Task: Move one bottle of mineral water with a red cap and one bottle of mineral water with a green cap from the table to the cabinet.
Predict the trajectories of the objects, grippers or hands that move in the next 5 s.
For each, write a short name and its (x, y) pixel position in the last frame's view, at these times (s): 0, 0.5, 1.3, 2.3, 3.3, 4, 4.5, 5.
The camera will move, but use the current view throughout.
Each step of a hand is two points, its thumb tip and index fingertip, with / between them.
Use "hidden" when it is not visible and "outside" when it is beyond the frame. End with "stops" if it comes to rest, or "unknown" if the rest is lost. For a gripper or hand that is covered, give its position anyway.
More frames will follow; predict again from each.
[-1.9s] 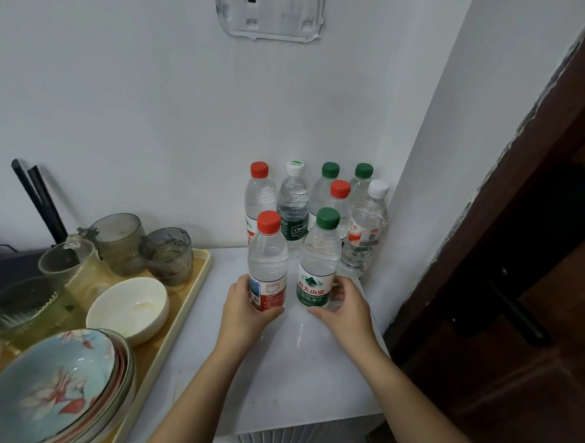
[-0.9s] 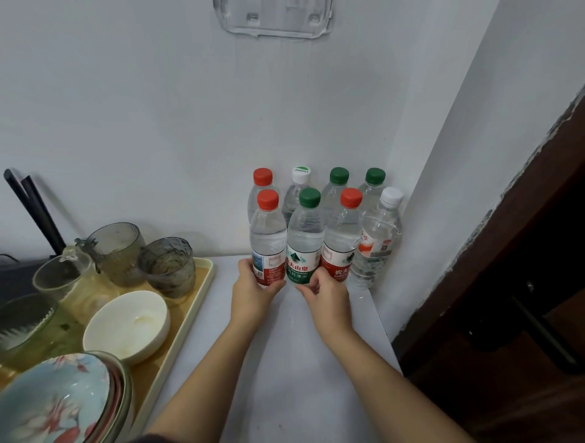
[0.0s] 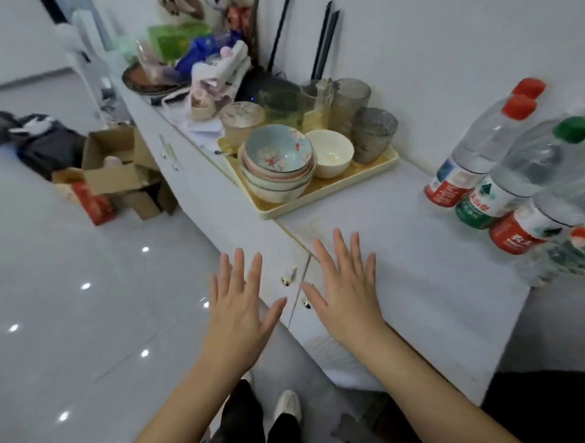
left hand: (285, 294)/(258, 252) outside/(42, 421) outside outside unknown
right hand: (302, 277)/(316, 234) (112, 402)/(103, 352) outside outside unknown

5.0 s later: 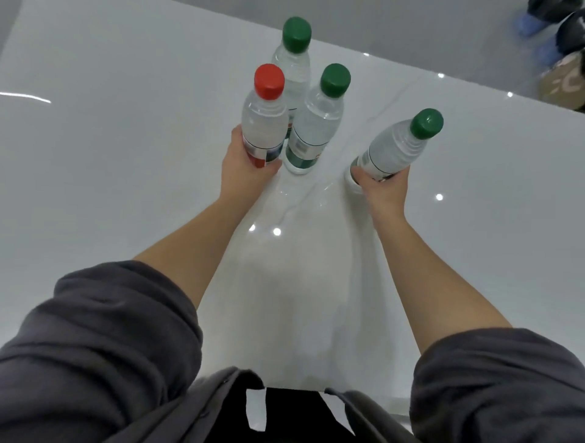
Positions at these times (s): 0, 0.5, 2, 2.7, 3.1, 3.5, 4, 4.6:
red-capped water bottle: (265, 121) (272, 208) hidden hidden hidden hidden hidden hidden
green-capped water bottle: (393, 152) (365, 228) hidden hidden hidden hidden hidden hidden
left hand: (282, 160)/(254, 130) (278, 233)/(268, 202) unknown
right hand: (352, 170)/(384, 152) (328, 235)/(348, 228) unknown

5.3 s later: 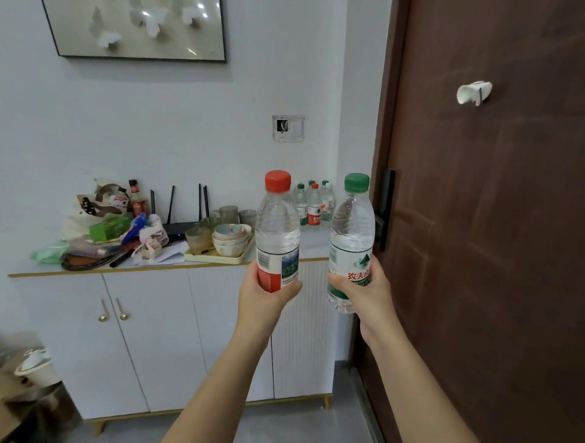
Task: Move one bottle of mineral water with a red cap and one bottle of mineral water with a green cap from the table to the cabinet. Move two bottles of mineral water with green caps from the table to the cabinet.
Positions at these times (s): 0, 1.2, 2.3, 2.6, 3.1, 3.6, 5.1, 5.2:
red-capped water bottle: (278, 237) (300, 194) (312, 208) (317, 207) (317, 207) (316, 208) hidden hidden
green-capped water bottle: (352, 243) (326, 193) (327, 205) (331, 205) (331, 206) (330, 207) hidden hidden
left hand: (301, 284)/(277, 257) (308, 219)/(300, 208) (318, 232)/(310, 222) (322, 230)/(314, 221) (323, 231)/(313, 223) (305, 248)/(287, 246) outside outside
right hand: (328, 277)/(346, 249) (321, 215)/(330, 204) (321, 232)/(329, 222) (326, 232)/(331, 222) (326, 232)/(330, 223) (316, 245)/(317, 235) outside outside

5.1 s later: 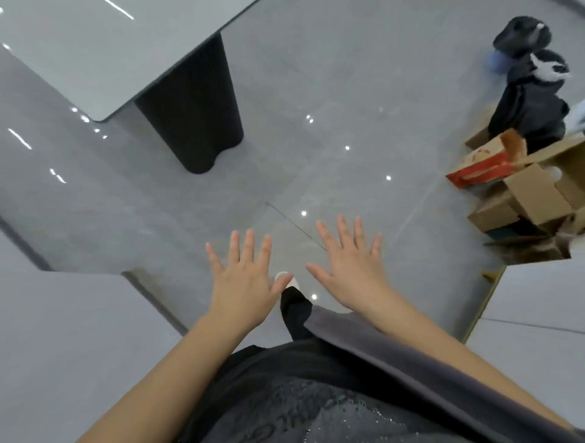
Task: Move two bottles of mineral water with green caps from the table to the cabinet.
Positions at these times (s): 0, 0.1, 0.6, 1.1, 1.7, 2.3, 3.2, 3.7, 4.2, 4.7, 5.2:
left hand: (290, 268)/(265, 229) (275, 244)/(251, 209) (171, 178)/(145, 159) (38, 113)/(29, 90) outside outside outside outside outside outside outside
right hand: (307, 259)/(322, 216) (290, 233)/(301, 191) (180, 170)/(182, 134) (56, 106)/(75, 77) (11, 30)/(37, 13) outside outside outside outside outside outside

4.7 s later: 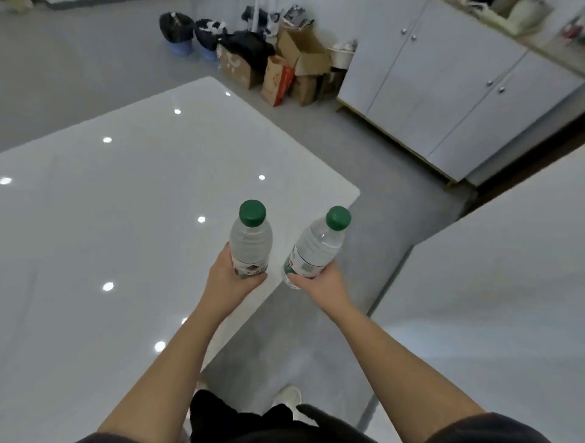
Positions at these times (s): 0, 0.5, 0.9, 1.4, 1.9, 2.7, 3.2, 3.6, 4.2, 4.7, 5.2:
green-capped water bottle: (250, 241) (526, 97) outside outside outside outside outside outside outside outside outside
green-capped water bottle: (316, 248) outside outside outside outside outside outside outside outside outside outside
left hand: (267, 273)/(253, 246) (502, 176)/(502, 134) outside outside outside outside outside outside outside outside (577, 19)/(580, 10)
right hand: (291, 279)/(296, 261) (566, 183)/outside outside outside outside outside outside outside outside outside outside

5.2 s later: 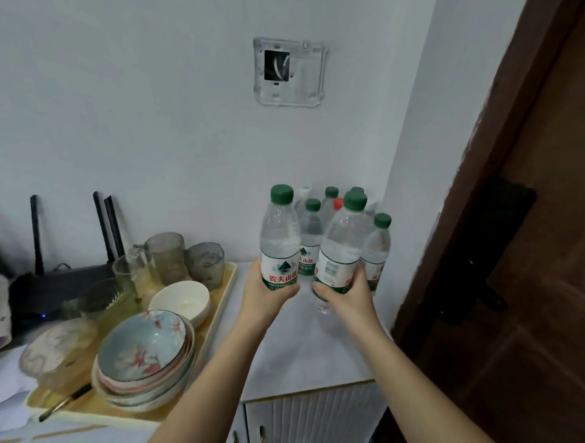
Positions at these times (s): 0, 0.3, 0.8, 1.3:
green-capped water bottle: (281, 242) (282, 268) (280, 272) (284, 257)
green-capped water bottle: (340, 249) (325, 271) (319, 270) (315, 257)
left hand: (296, 290)/(284, 263) (295, 308)/(281, 288) (295, 308)/(280, 281) (297, 295)/(280, 271)
right hand: (312, 286)/(336, 258) (305, 302)/(324, 274) (306, 306)/(320, 283) (311, 285)/(329, 289)

